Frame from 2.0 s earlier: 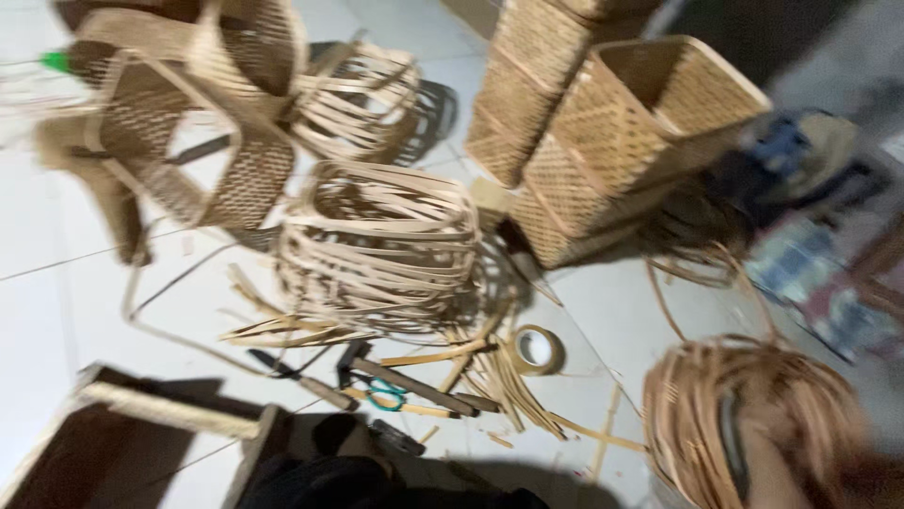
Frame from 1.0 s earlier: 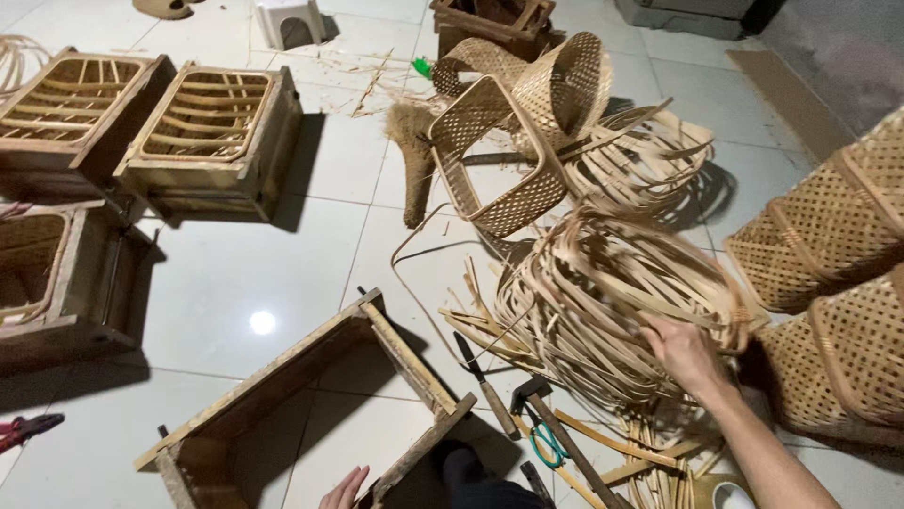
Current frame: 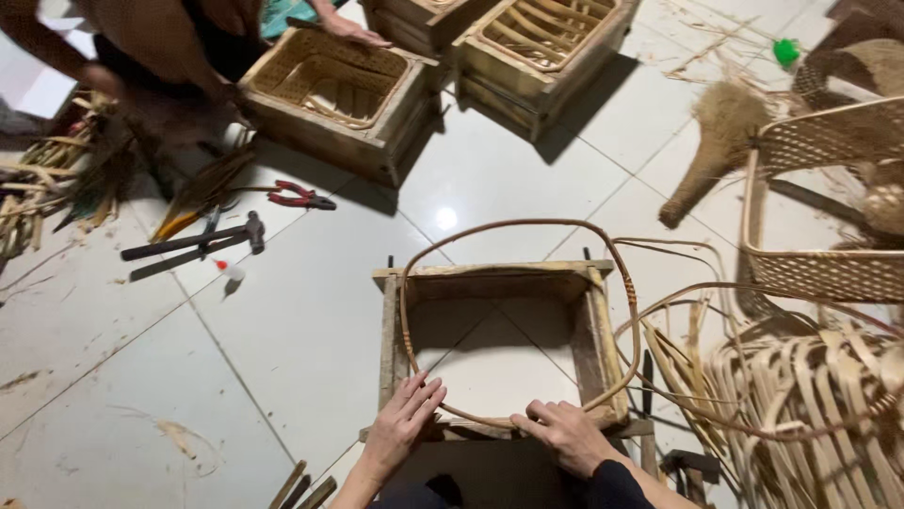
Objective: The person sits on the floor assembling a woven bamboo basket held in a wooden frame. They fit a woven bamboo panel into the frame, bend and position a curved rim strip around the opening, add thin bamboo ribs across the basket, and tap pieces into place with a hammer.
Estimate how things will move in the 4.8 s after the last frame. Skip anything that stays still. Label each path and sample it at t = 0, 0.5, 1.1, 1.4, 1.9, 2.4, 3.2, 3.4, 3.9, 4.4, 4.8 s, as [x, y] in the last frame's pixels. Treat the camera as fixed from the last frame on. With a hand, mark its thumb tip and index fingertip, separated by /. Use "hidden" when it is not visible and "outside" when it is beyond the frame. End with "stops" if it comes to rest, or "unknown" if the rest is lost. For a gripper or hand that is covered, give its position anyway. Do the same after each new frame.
rectangular wooden mold frame: [501, 353] [499, 354] [500, 359] [488, 355] [490, 360] [492, 355] [483, 378] [485, 380] [492, 379] [496, 384] [486, 385]
brown rattan rim hoop: [517, 322] [504, 335] [493, 333] [494, 342] [497, 344] [497, 347] [488, 370] [490, 372] [492, 376] [496, 381] [486, 382]
left hand: [426, 412]/[441, 388] [417, 425]/[418, 409] [427, 458]/[408, 425] [427, 457]/[408, 425] [432, 451]/[410, 425] [440, 449]/[419, 421] [436, 482]/[417, 454] [439, 491]/[417, 462] [403, 379]/[390, 374] [408, 336]/[394, 327] [487, 310]/[482, 304]
right hand: [543, 430]/[517, 415] [515, 440]/[494, 429] [510, 409]/[502, 389] [592, 386]/[612, 343] [603, 404]/[608, 365] [627, 427]/[611, 406] [634, 459]/[618, 430] [640, 367]/[616, 350] [500, 303]/[482, 292] [495, 313]/[484, 303] [561, 322]/[569, 286]

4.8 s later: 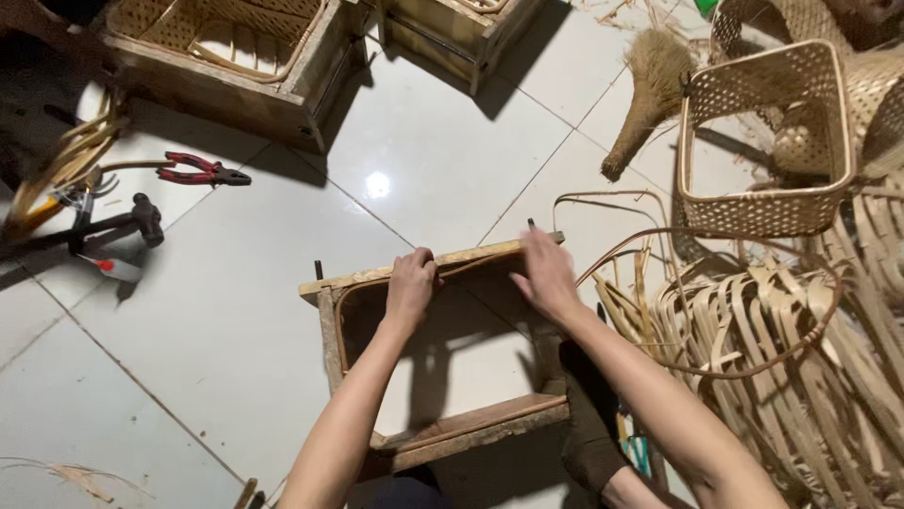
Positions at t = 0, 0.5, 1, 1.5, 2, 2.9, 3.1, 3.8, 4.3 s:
rectangular wooden mold frame: [445, 353] [438, 351] [441, 353] [451, 341] [447, 352] [419, 319] [429, 345] [436, 358] [452, 347]
brown rattan rim hoop: [706, 301] [706, 301] [706, 301] [706, 301] [706, 301] [706, 301] [706, 301] [708, 316] [587, 289]
left hand: [440, 274]/[434, 269] [435, 281]/[430, 271] [419, 326]/[407, 303] [408, 461]/[387, 432] [396, 452]/[382, 427] [295, 381]/[284, 358] [294, 379]/[291, 361] [302, 396]/[301, 372] [407, 252]/[388, 223]
right hand: [515, 279]/[521, 242] [545, 286]/[545, 247] [534, 295]/[546, 246] [618, 318]/[607, 293] [577, 392]/[562, 377] [581, 307]/[572, 299] [559, 327]/[551, 314] [616, 360]/[624, 345] [598, 404]/[586, 394]

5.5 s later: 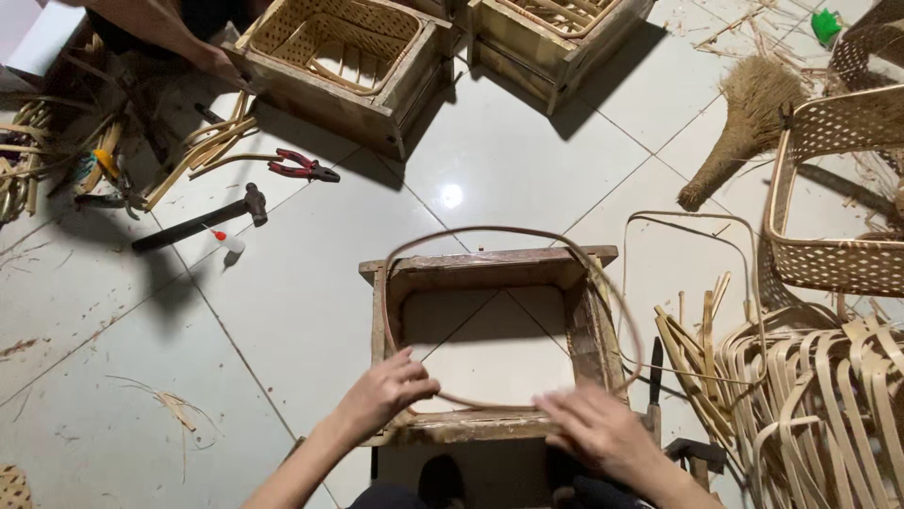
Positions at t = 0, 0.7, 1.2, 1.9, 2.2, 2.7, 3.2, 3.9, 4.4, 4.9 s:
brown rattan rim hoop: [511, 318] [503, 332] [494, 322] [490, 331] [491, 335] [489, 348] stops
left hand: [422, 384]/[435, 383] [422, 445]/[409, 407] [423, 457]/[406, 422] [426, 458]/[408, 425] [427, 457]/[408, 428] [440, 452]/[419, 422] [438, 447]/[419, 413] [438, 452]/[417, 420] [433, 461]/[418, 424] [396, 372]/[383, 360]
right hand: [552, 440]/[540, 413] [548, 424]/[519, 428] [528, 416]/[521, 405] [601, 386]/[623, 342] [610, 402]/[625, 359] [628, 426]/[615, 401] [610, 405]/[606, 405] [625, 364]/[598, 348] [504, 268]/[482, 258] [506, 279]/[486, 269]

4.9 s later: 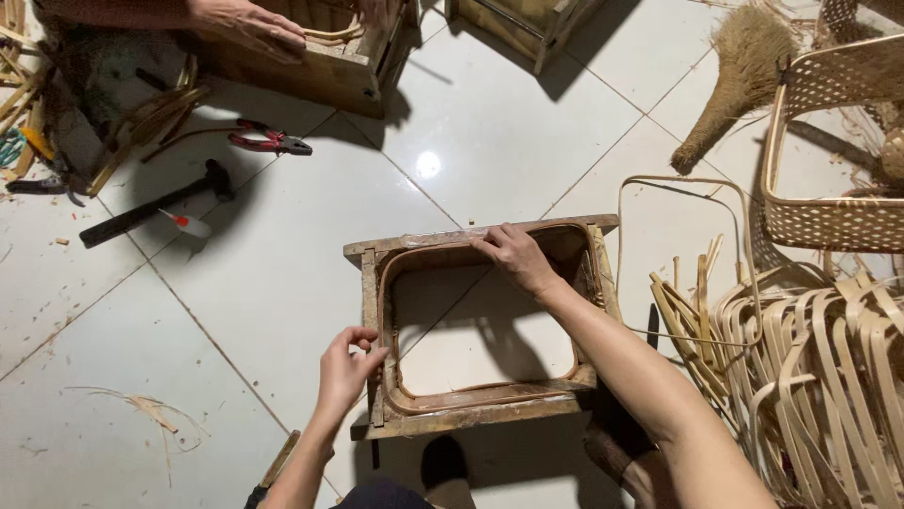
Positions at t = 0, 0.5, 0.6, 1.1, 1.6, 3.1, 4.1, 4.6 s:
left hand: [385, 352]/[370, 340] [389, 351]/[356, 343] [389, 351]/[355, 343] [409, 436]/[402, 396] [430, 437]/[408, 403] [473, 246]/[479, 240] [491, 441]/[485, 400] [404, 413]/[387, 375]
right hand: [494, 249]/[473, 240] [493, 265]/[466, 253] [491, 262]/[465, 251] [489, 259]/[465, 249] [482, 253]/[464, 244] [607, 264]/[586, 224] [606, 413]/[587, 387] [604, 417]/[592, 383]

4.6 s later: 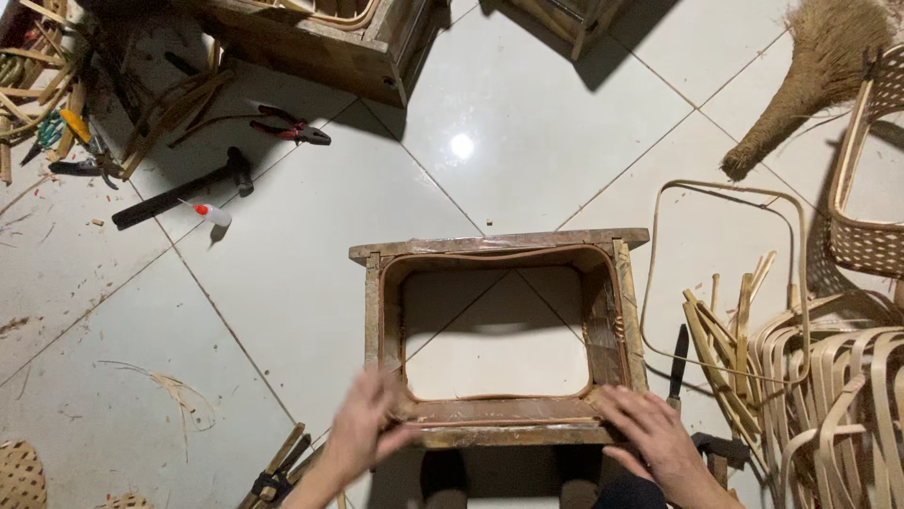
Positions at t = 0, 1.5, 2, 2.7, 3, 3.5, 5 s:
rectangular wooden mold frame: [501, 339] [515, 329] stops
wooden-handled knife: [677, 382] [823, 401] [430, 367] [408, 375] [413, 376] [406, 358] [413, 359]
left hand: [408, 415]/[394, 375] [393, 376]/[377, 347] [405, 371]/[384, 340] [407, 372]/[387, 341] [403, 371]/[387, 341] [408, 374]/[389, 340] [399, 371]/[384, 339]
right hand: [618, 443]/[608, 406] [812, 427]/[808, 383] [443, 306]/[426, 330] [425, 325]/[424, 310] [429, 328]/[424, 313] [425, 306]/[422, 292] [430, 306]/[425, 293]

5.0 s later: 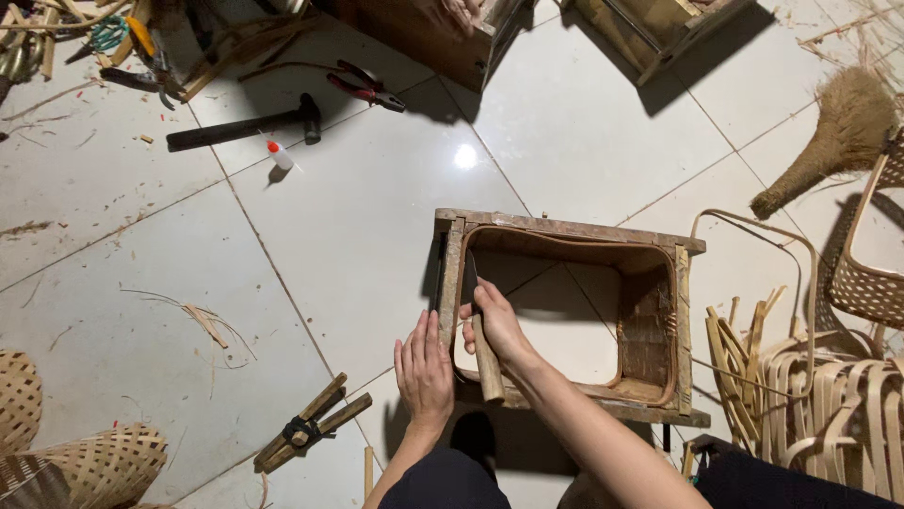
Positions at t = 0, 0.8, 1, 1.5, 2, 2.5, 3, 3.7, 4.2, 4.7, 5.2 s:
rectangular wooden mold frame: [562, 318] [563, 314] [564, 316] [565, 314] [564, 314] [558, 318] [563, 320] [565, 320] [558, 322] [548, 332] [541, 332]
wooden-handled knife: [482, 331] [488, 377] [479, 340] [481, 336] [498, 380] [565, 294] [451, 310] [457, 309] [701, 272] [660, 462] hidden
left hand: [441, 346]/[431, 313] [442, 350]/[426, 319] [444, 345]/[426, 317] [447, 347]/[430, 317] [444, 349]/[426, 319] [457, 362]/[426, 322] [453, 366]/[429, 330] [452, 362]/[429, 327] [475, 397]/[457, 365] [537, 310]/[540, 274] [559, 261]/[540, 234]
right hand: [482, 289]/[472, 277] [477, 332]/[469, 323] [479, 299]/[472, 289] [479, 294]/[476, 286] [489, 336]/[481, 326] [545, 313]/[513, 301] [450, 323]/[450, 315] [456, 311]/[471, 303] [645, 264]/[631, 249] [667, 474]/[670, 476] [626, 438]/[634, 400]

